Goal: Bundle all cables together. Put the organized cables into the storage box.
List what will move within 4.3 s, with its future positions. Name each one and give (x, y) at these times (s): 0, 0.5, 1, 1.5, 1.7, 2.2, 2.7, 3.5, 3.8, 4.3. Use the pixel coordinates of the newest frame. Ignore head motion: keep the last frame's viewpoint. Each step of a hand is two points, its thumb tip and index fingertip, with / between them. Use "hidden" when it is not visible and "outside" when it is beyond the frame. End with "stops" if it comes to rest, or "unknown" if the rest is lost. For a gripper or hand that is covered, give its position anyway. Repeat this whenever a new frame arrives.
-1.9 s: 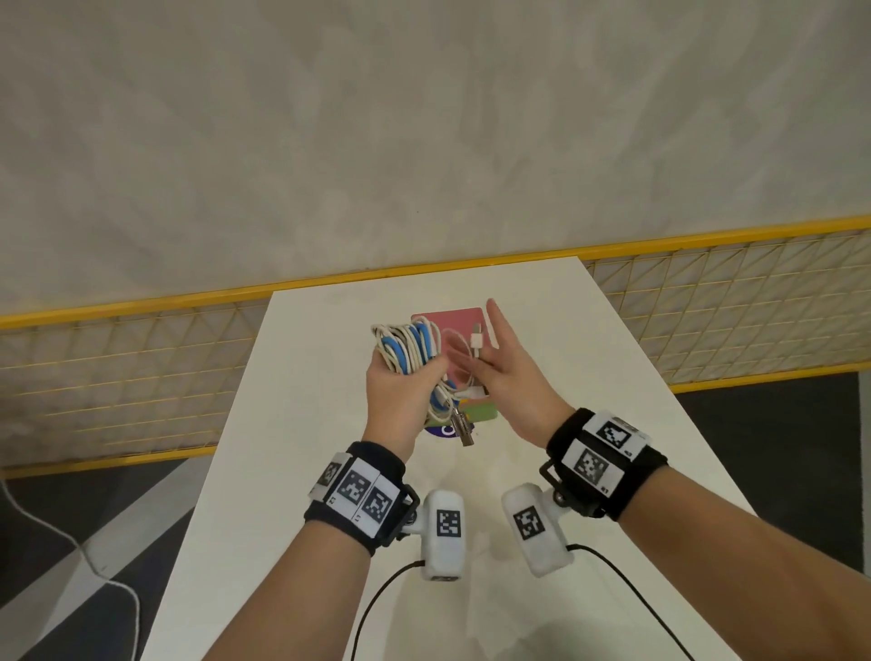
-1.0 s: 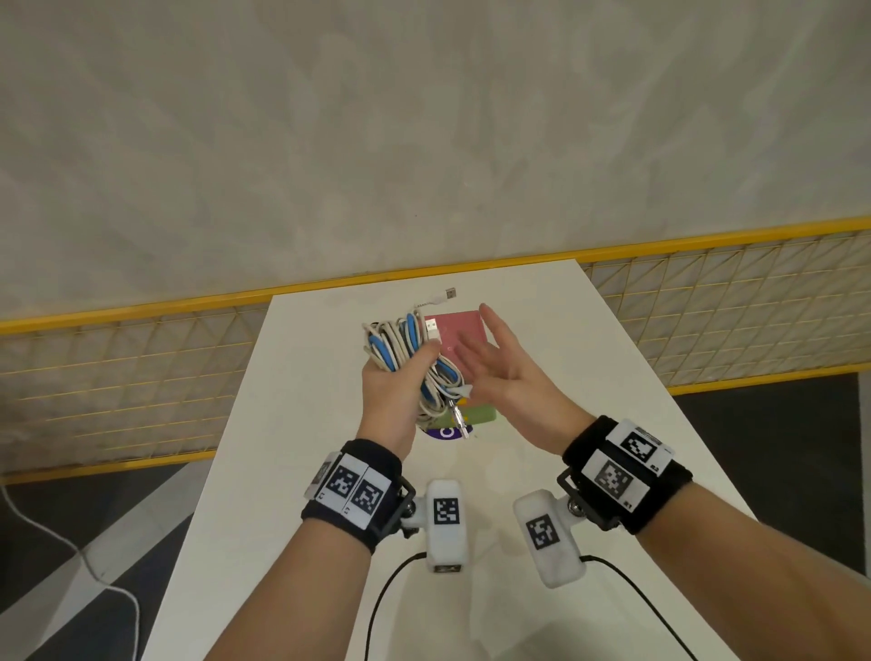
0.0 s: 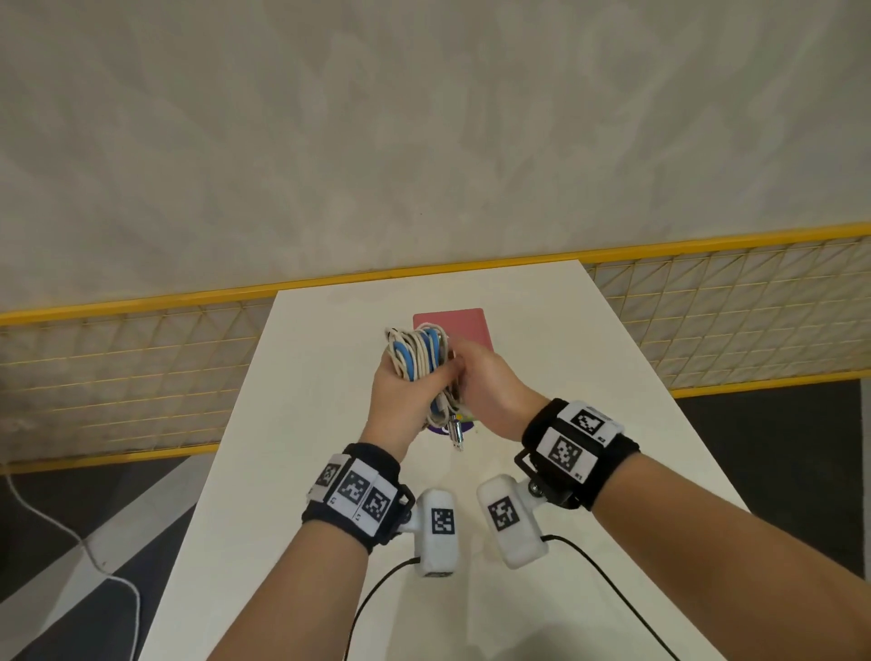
bundle of white, blue and black cables: (427, 371) (439, 377) (426, 390) (435, 407) (435, 405) (452, 420) (457, 421) (459, 427) (462, 426) (465, 432)
green drawer with yellow handle: (474, 405) (474, 405) (474, 405) (470, 405) (463, 424) (464, 435) (463, 406) stops
left hand: (456, 362)/(435, 346) (464, 380)/(446, 354) (444, 415)/(434, 375) (427, 433)/(437, 371) (428, 434)/(437, 372) (452, 439)/(453, 390) (459, 426)/(455, 423) (470, 463)/(436, 413) (467, 455)/(439, 410) (452, 454)/(443, 403)
right hand: (444, 345)/(413, 354) (452, 353)/(426, 352) (505, 397)/(510, 381) (464, 422)/(478, 412) (472, 461)/(494, 446) (491, 435)/(498, 408) (478, 450)/(476, 405) (484, 456)/(469, 407) (488, 459)/(468, 414) (499, 460)/(462, 416)

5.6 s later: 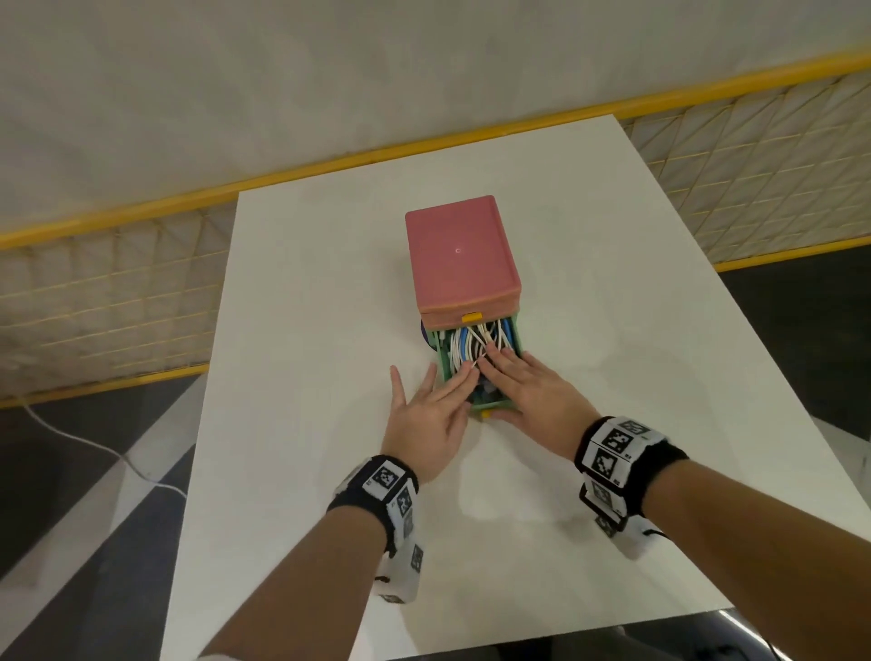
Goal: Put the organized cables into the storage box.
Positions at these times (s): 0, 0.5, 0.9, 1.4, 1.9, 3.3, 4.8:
bundle of white, blue and black cables: (478, 352) (474, 346) (468, 349) (467, 345) (459, 336) hidden hidden
green drawer with yellow handle: (479, 369) (477, 359) (471, 361) (471, 352) (465, 336) (473, 330) (489, 317)
left hand: (467, 404)/(480, 376) (471, 357)/(431, 279) (454, 355)/(438, 327) (447, 335)/(426, 336) (442, 332)/(441, 331) (433, 320)/(443, 275) (472, 325)/(457, 278)
right hand: (490, 417)/(482, 362) (495, 395)/(492, 352) (489, 381)/(484, 338) (490, 366)/(468, 332) (494, 345)/(471, 315) (497, 339)/(493, 322) (482, 326)/(531, 268)

